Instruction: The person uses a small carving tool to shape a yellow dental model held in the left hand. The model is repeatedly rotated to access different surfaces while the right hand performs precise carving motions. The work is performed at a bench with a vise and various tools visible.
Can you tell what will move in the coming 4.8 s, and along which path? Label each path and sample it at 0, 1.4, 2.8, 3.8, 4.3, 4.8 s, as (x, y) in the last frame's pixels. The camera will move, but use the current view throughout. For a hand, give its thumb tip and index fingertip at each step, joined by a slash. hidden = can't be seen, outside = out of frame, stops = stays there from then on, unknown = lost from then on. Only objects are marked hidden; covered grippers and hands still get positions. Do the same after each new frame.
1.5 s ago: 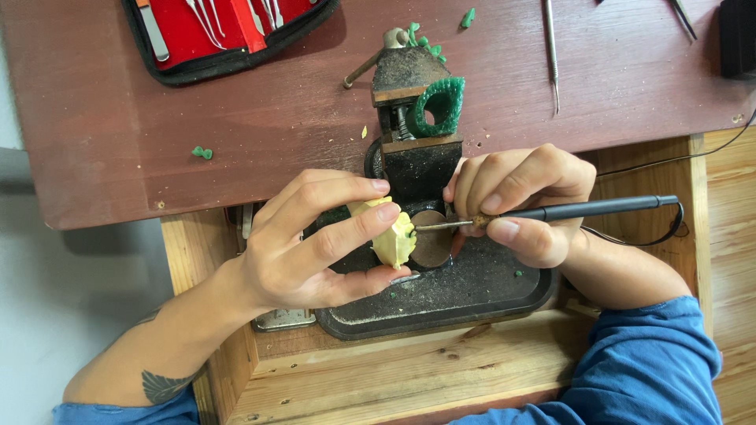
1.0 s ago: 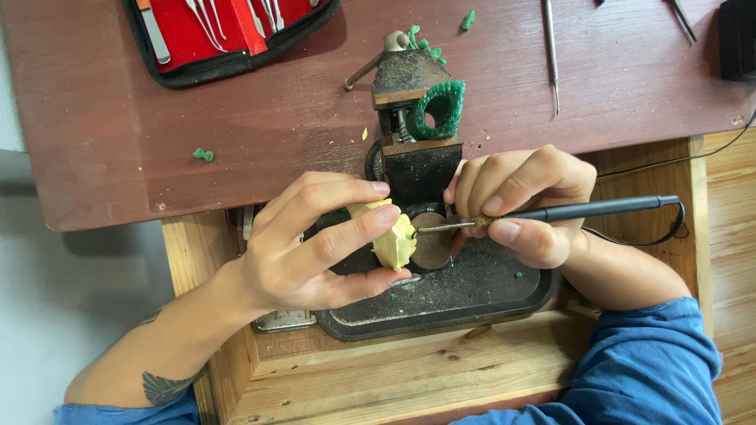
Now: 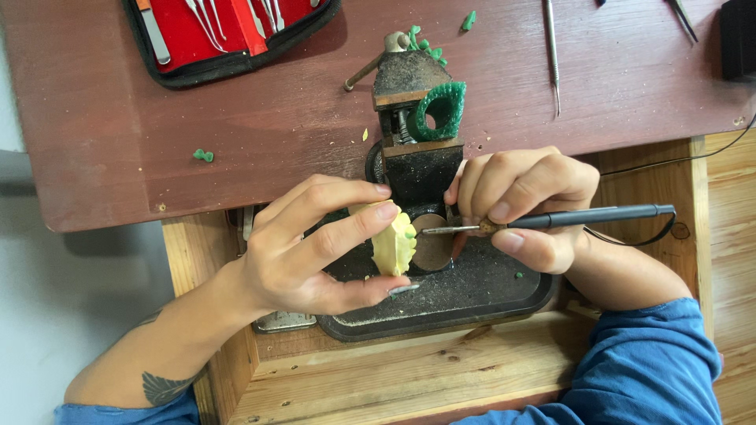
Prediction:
corded wax carving pen: (549, 220) (543, 223) (545, 222) (546, 221) (580, 135) (557, 123)
right hand: (502, 237)/(502, 217) (492, 238)/(494, 223) (497, 237)/(498, 222) (498, 235)/(498, 216) (556, 136)/(559, 122) (535, 133)/(539, 113)

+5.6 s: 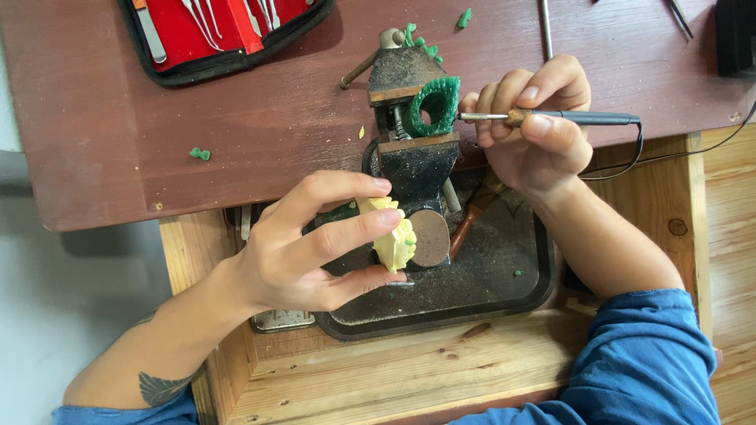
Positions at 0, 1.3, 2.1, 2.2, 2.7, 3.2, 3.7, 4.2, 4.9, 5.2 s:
corded wax carving pen: (549, 117) (550, 116) (546, 213) (543, 214) (540, 215) (540, 213) (543, 209) stops
left hand: (404, 271)/(391, 221) (401, 279)/(390, 216) (406, 281)/(385, 204) stops
right hand: (528, 126)/(530, 107) (529, 123)/(531, 106) (505, 235)/(506, 215) (497, 235)/(502, 215) (491, 236)/(495, 217) (490, 235)/(494, 216) (498, 230)/(497, 211) (490, 228)/(496, 208) (493, 226)/(496, 206) (496, 226)/(498, 206)

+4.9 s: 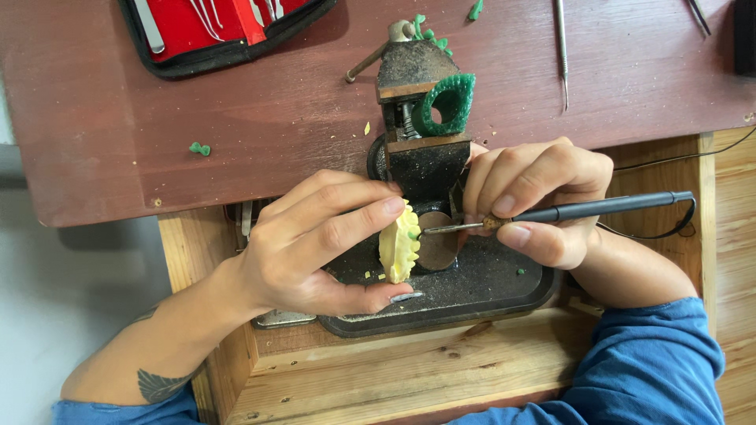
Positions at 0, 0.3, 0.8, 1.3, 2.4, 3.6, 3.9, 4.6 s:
yellow dental model: (399, 242) (399, 242) (400, 244) (400, 243) (397, 253) (356, 233) (377, 234) (378, 232)
corded wax carving pen: (556, 213) (558, 211) (558, 212) (560, 211) (592, 164) (563, 115) stops
left hand: (414, 282)/(396, 207) (413, 284)/(395, 209) (414, 284)/(400, 210) (416, 282)/(400, 210) (410, 291)/(397, 227) (379, 239)/(376, 238) (388, 249)/(354, 231) (378, 251)/(363, 216)
right hand: (504, 230)/(508, 210) (508, 230)/(509, 209) (504, 227)/(506, 207) (503, 227)/(505, 207) (562, 181)/(557, 161) (541, 121)/(546, 104) stops

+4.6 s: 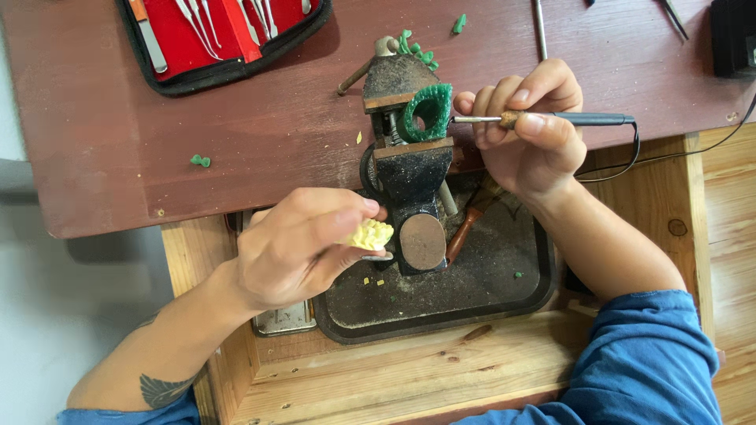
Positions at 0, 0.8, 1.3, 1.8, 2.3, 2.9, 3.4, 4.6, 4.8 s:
yellow dental model: (369, 234) (372, 247) (374, 256) (374, 246) (372, 245) (374, 244) (373, 244) (382, 241) (384, 241)
corded wax carving pen: (543, 119) (546, 118) (537, 226) (535, 228) (535, 228) (534, 227) (534, 227) (538, 220) (539, 220)
left hand: (369, 252)/(352, 218) (358, 263)/(365, 231) (375, 273)/(376, 236) (380, 277)/(372, 220) (383, 277)/(370, 220) (382, 275)/(372, 220) (382, 275)/(372, 220) (382, 272)/(397, 213) (383, 273)/(395, 215)
right hand: (523, 125)/(524, 109) (524, 124)/(524, 108) (492, 249)/(490, 228) (484, 251)/(484, 230) (481, 251)/(484, 232) (479, 251)/(482, 229) (482, 247)/(482, 228) stops

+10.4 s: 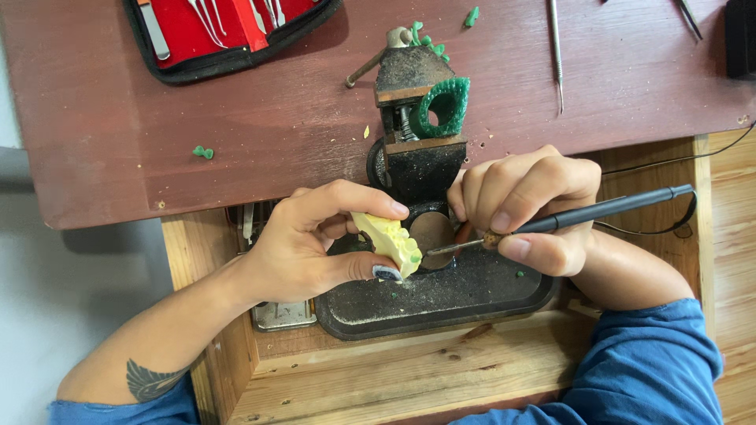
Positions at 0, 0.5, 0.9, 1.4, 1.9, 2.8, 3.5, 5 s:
yellow dental model: (390, 241) (390, 241) (390, 241) (386, 236) (374, 222) (377, 226) (378, 226) (353, 226)
corded wax carving pen: (560, 220) (560, 219) (561, 218) (579, 132) (561, 111) stops
left hand: (387, 273)/(399, 214) (387, 274)/(399, 213) (387, 275)/(399, 214) (381, 264)/(393, 208) (373, 248)/(370, 193) (378, 251)/(375, 196) (380, 253)/(377, 198) (362, 245)/(344, 208)
right hand: (505, 245)/(501, 228) (502, 246)/(501, 228) (504, 245)/(502, 228) (557, 146)/(553, 129) (541, 111)/(541, 98) (536, 107)/(537, 94) stops

